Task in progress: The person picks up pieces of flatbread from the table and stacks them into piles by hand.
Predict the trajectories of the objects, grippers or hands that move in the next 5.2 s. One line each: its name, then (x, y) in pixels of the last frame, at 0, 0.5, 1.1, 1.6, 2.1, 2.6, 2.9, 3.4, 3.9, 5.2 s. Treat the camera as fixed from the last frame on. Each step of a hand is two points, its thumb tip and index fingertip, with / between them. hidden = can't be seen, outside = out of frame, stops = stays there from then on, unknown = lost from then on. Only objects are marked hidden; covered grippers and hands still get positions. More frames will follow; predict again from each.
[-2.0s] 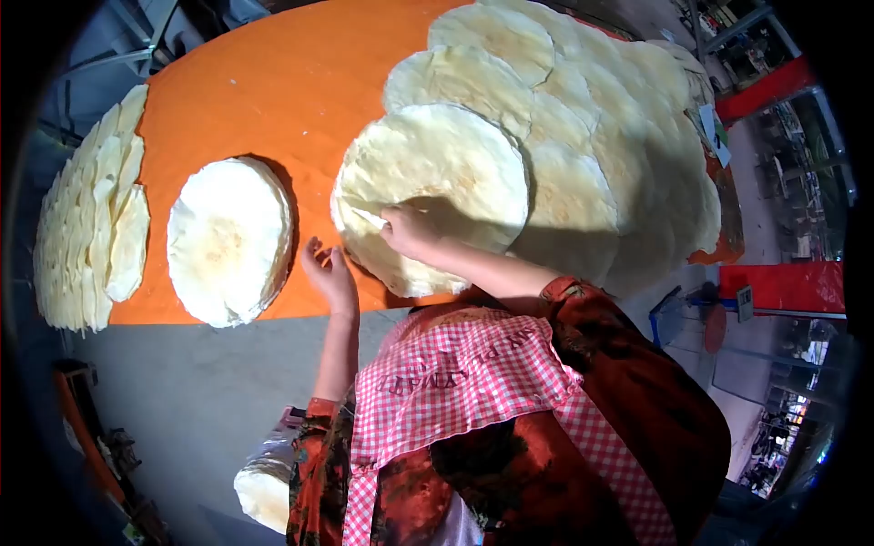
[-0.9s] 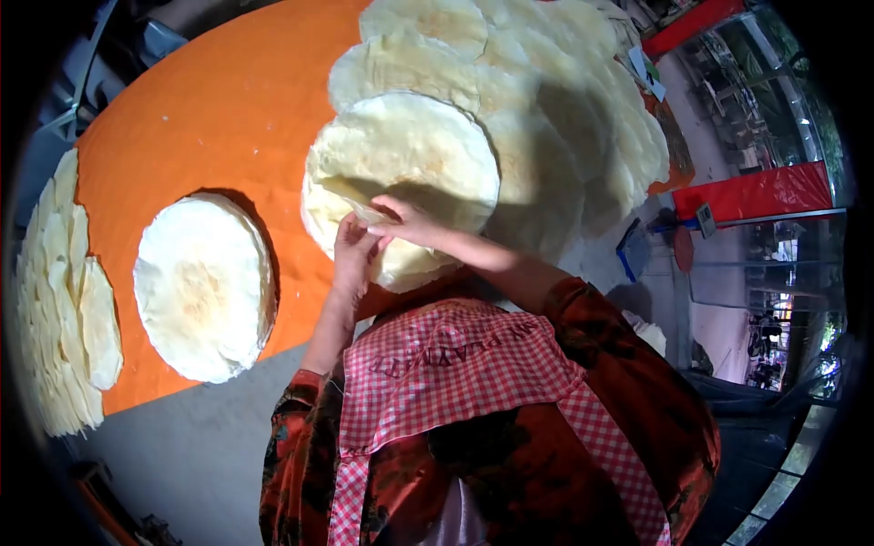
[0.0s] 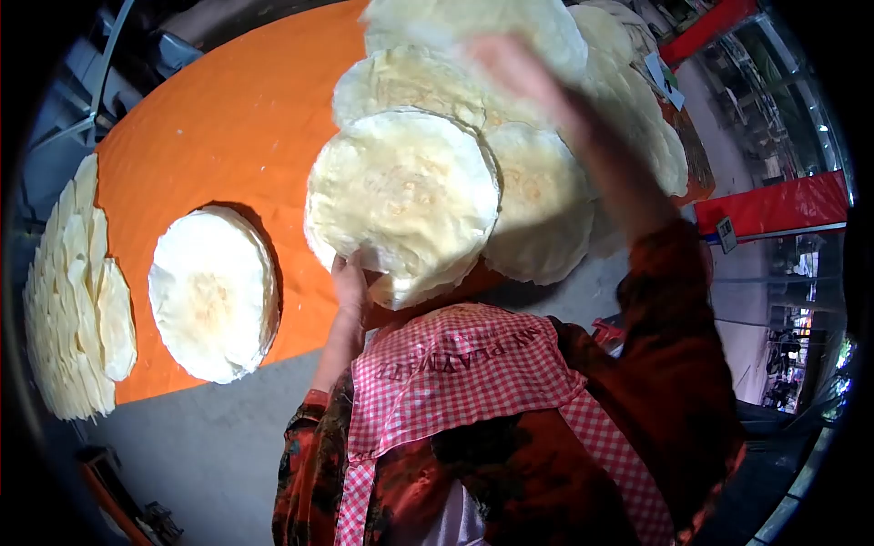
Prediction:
bunch of thin round flatbreads: (475, 30) (396, 192) (388, 121) (407, 170) (397, 198) (395, 198) (395, 198) (396, 197) (398, 197) (398, 176)
left hand: (358, 250)/(357, 244) (364, 253)/(368, 247) (337, 250)/(324, 236) (356, 261)/(352, 263) (354, 253)/(360, 249) (358, 252)/(359, 249) (359, 255)/(358, 248) (358, 257)/(356, 253) (343, 247)/(356, 245) (347, 234)/(356, 239)
right hand: (469, 56)/(465, 64) (397, 263)/(386, 237) (432, 181)/(404, 175) (423, 221)/(406, 213) (390, 269)/(385, 242) (389, 272)/(388, 243) (387, 262)/(388, 236) (384, 275)/(372, 235) (385, 264)/(380, 236) (371, 213)/(371, 209)

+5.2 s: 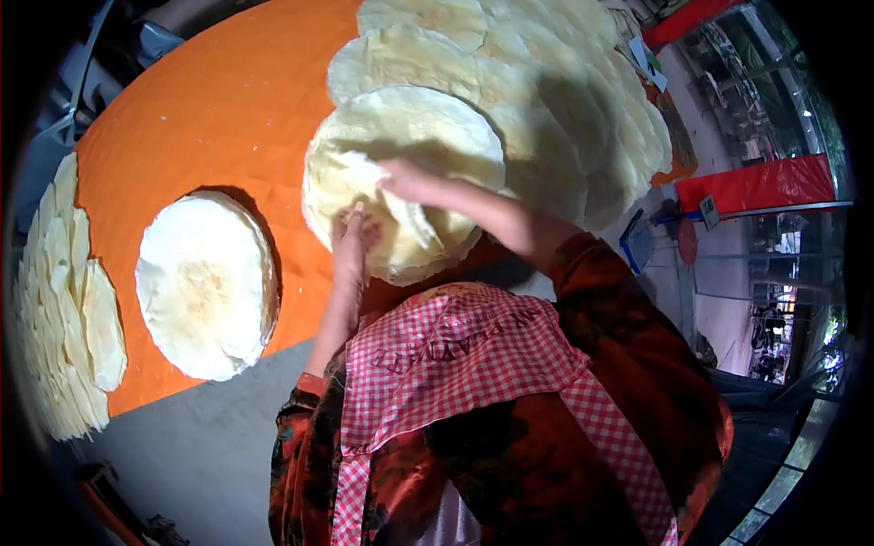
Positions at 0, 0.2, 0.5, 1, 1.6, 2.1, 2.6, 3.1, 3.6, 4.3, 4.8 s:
bunch of thin round flatbreads: (406, 147) (407, 164) (408, 165) (408, 167) (458, 44) (407, 148) (413, 144) (406, 182) (412, 176) (404, 171) (404, 171)
left hand: (355, 208)/(362, 214) (355, 209)/(379, 211) (346, 211)/(378, 208) (355, 216)/(378, 214) (379, 217)/(359, 213) (334, 228)/(317, 221) (338, 235)/(338, 238) (389, 274)/(393, 266) (402, 265)/(397, 249) (373, 261)/(367, 255) (381, 254)/(370, 240)
right hand: (380, 186)/(378, 182) (388, 258)/(378, 208) (399, 247)/(388, 211) (406, 245)/(392, 215) outside/(505, 0) (427, 195)/(418, 195) (433, 190)/(425, 183) (424, 245)/(410, 230) (430, 223)/(419, 218) (426, 220)/(411, 218) (423, 241)/(406, 216)

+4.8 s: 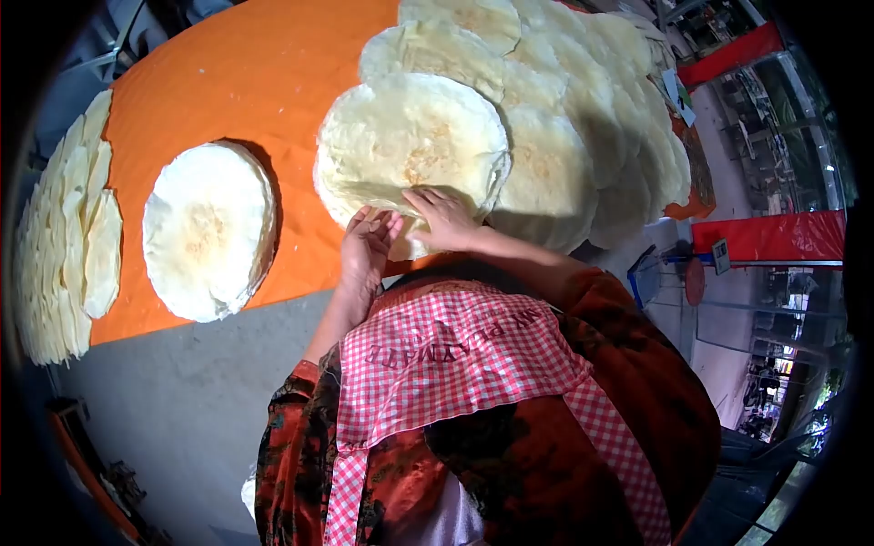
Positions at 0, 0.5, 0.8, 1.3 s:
bunch of thin round flatbreads: (414, 147) (451, 28) (418, 99) (414, 151)
left hand: (377, 221)/(370, 207) (387, 228)/(372, 217) (376, 236)/(368, 228) (379, 221)/(376, 214)
right hand: (422, 219)/(409, 191) outside (443, 158)/(422, 157) (417, 238)/(411, 197)

